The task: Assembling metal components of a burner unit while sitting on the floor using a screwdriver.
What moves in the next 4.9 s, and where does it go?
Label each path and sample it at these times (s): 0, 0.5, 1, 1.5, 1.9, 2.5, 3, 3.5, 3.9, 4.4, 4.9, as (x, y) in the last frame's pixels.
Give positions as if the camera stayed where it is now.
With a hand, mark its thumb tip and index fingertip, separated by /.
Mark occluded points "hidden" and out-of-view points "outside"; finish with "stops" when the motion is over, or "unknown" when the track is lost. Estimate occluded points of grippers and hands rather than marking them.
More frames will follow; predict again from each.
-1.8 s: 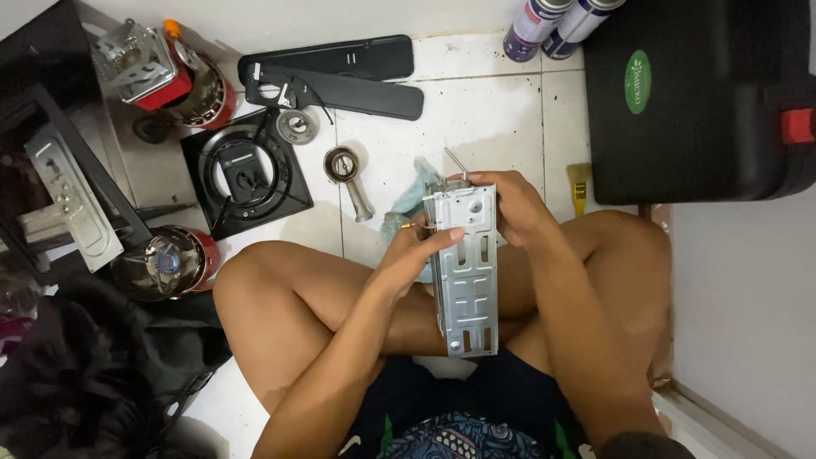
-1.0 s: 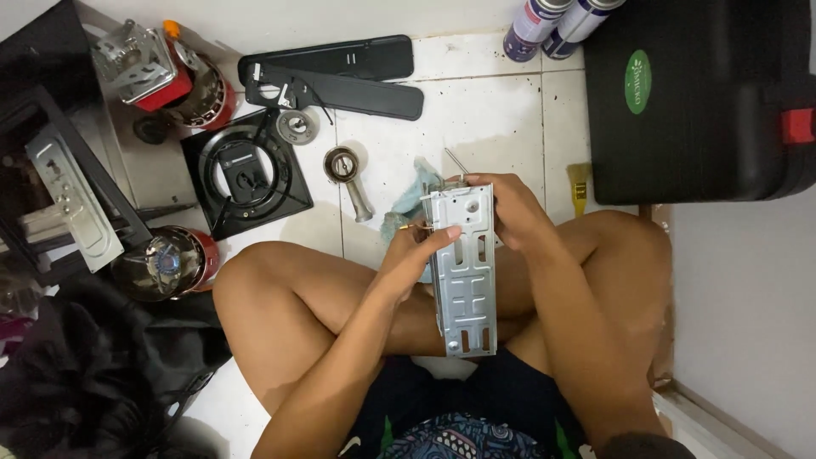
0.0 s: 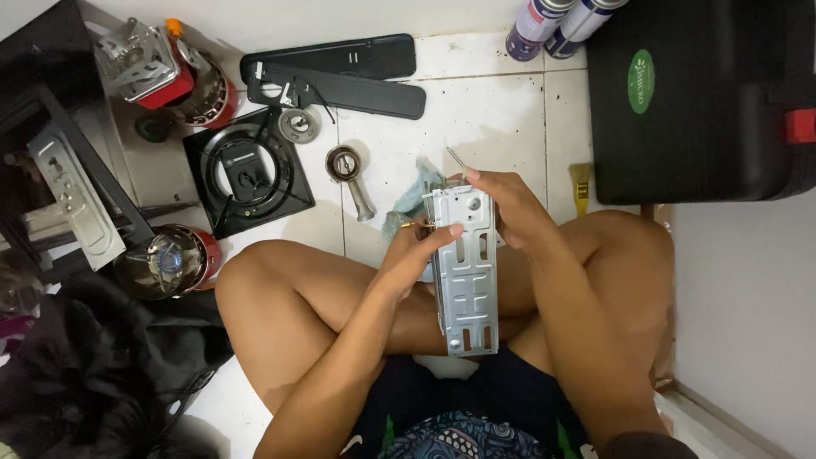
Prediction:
left hand: (475, 220)/(453, 227) (474, 222)/(453, 230) (478, 223)/(452, 228) (480, 219)/(455, 223) (468, 235)/(449, 238) (461, 211)/(442, 182) (454, 212)/(448, 191) (454, 211)/(443, 193) (450, 209)/(441, 195) (446, 203)/(438, 208) (447, 204)/(443, 206)
right hand: (471, 169)/(456, 186) (459, 182)/(455, 187) (456, 182)/(453, 188) (454, 184)/(451, 188) (457, 185)/(453, 192) (446, 191)/(446, 197) (446, 192)/(458, 185) (461, 181)/(466, 187) (478, 225)/(473, 229) (481, 199)/(462, 214) (475, 202)/(465, 208)

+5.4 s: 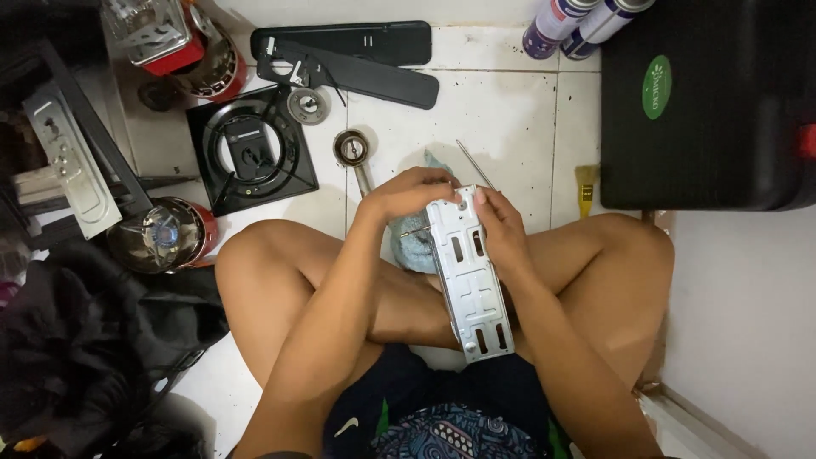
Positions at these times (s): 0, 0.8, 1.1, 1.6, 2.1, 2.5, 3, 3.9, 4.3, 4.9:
silver slotted metal burner bracket: (469, 273) (471, 272) (472, 272) (473, 272) (473, 273) (473, 273) (473, 274) (471, 277) (466, 278) (469, 310)
red-handled screwdriver: (482, 175) (482, 175) (482, 175) (482, 175) (482, 175) (482, 175) (482, 175) (486, 180) (505, 175) (353, 149)
right hand: (479, 193)/(467, 193) (478, 190)/(465, 203) (478, 191)/(465, 204) (477, 191)/(465, 201) (475, 193)/(464, 203) (475, 194)/(464, 204) (479, 193)/(466, 203) (504, 199)/(521, 187) (516, 169)/(523, 172) (308, 156)/(285, 136)

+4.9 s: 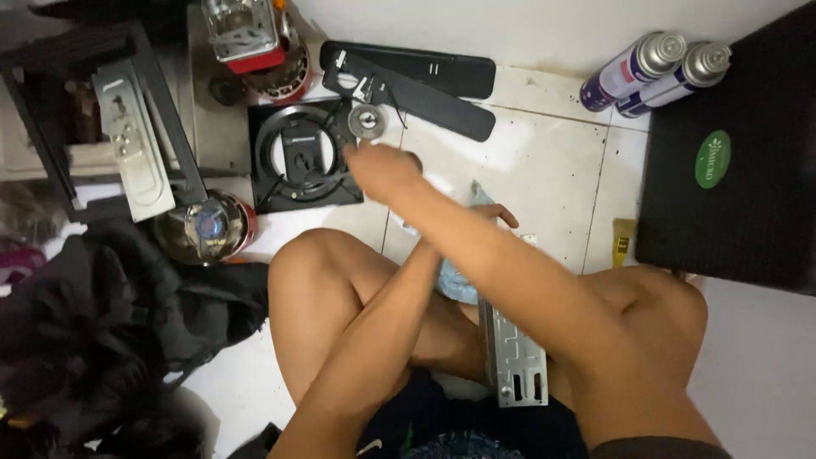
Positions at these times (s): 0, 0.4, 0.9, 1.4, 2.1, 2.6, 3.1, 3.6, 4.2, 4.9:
silver slotted metal burner bracket: (513, 344) (510, 352) (511, 363) (510, 332) (520, 317) (521, 321) (519, 324) (508, 296) (451, 320) (513, 324)
red-handled screwdriver: (434, 180) (335, 150) (335, 153) (365, 172) (593, 268) (650, 278) (714, 336) hidden hidden hidden
left hand: (511, 244)/(510, 224) (514, 238)/(510, 225) (512, 236)/(508, 224) (506, 240)/(507, 225) (519, 242)/(511, 233) (522, 248)/(514, 241) (524, 255)/(517, 244) (505, 217)/(507, 202) (431, 239)/(441, 218) (506, 242)/(508, 228)
right hand: (378, 177)/(357, 155) (362, 175)/(343, 156) (358, 185)/(345, 160) (385, 179)/(389, 170) (614, 293)/(618, 275) (661, 303)/(661, 286) (702, 356)/(719, 350) (658, 360)/(666, 341) (662, 263)/(665, 261) (630, 287)/(639, 286)

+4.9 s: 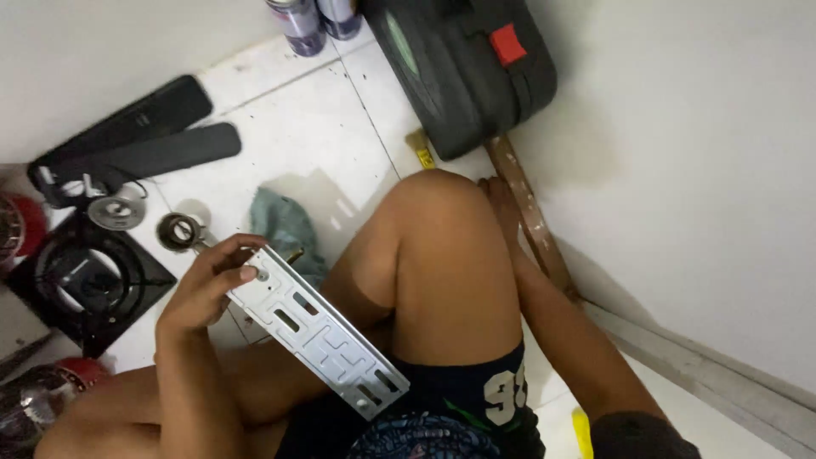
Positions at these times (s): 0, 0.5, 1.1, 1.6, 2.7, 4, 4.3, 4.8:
silver slotted metal burner bracket: (318, 333) (321, 331) (322, 338) (357, 353) (344, 370) stops
left hand: (250, 272)/(266, 246) (255, 270)/(271, 246) (261, 272)/(276, 254) (322, 285)/(333, 267) (304, 301)/(316, 280) stops
right hand: (469, 196)/(480, 187) (489, 182)/(500, 178) (505, 206)/(506, 201) (401, 293)/(400, 280) (327, 323)/(323, 320) (324, 316)/(332, 313) (316, 321)/(313, 318) (316, 324)/(316, 321)

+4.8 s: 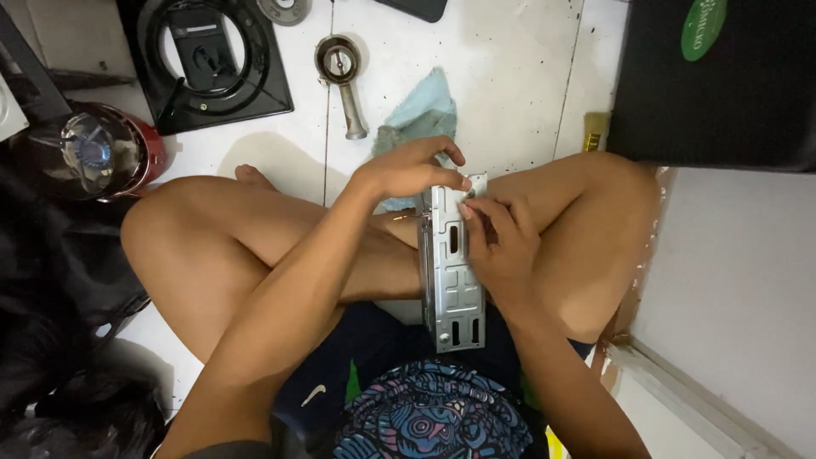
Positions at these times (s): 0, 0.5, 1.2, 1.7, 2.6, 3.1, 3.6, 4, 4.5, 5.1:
right hand: (462, 207)/(465, 204) (464, 209)/(466, 203) (460, 209)/(469, 212) (465, 213)/(465, 210) (467, 208)/(459, 202) (462, 210)/(464, 208) (463, 214)/(462, 207) (456, 210)/(464, 206) (466, 211)/(461, 205) (500, 190)/(495, 185)

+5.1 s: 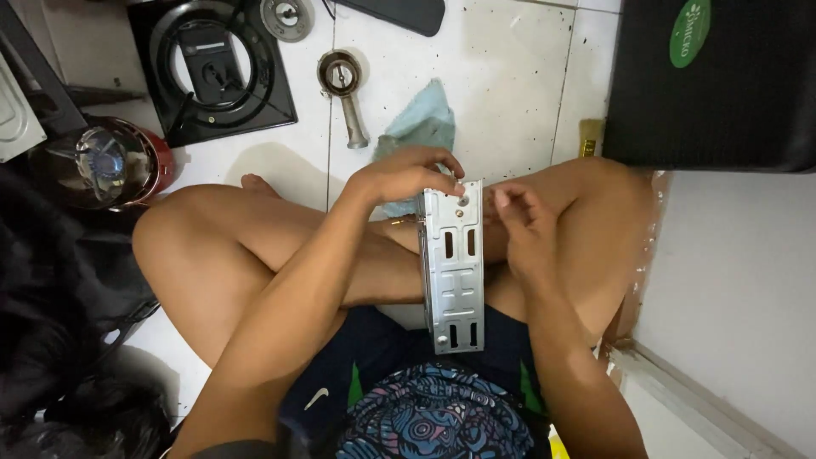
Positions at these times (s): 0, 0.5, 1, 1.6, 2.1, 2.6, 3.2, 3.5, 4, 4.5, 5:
right hand: (496, 194)/(492, 190) (480, 191)/(464, 188) (480, 197)/(469, 190) (481, 204)/(469, 194) (472, 216)/(473, 195) (496, 195)/(468, 186) (466, 216)/(463, 194) (463, 214)/(466, 202) (466, 211)/(464, 200) stops

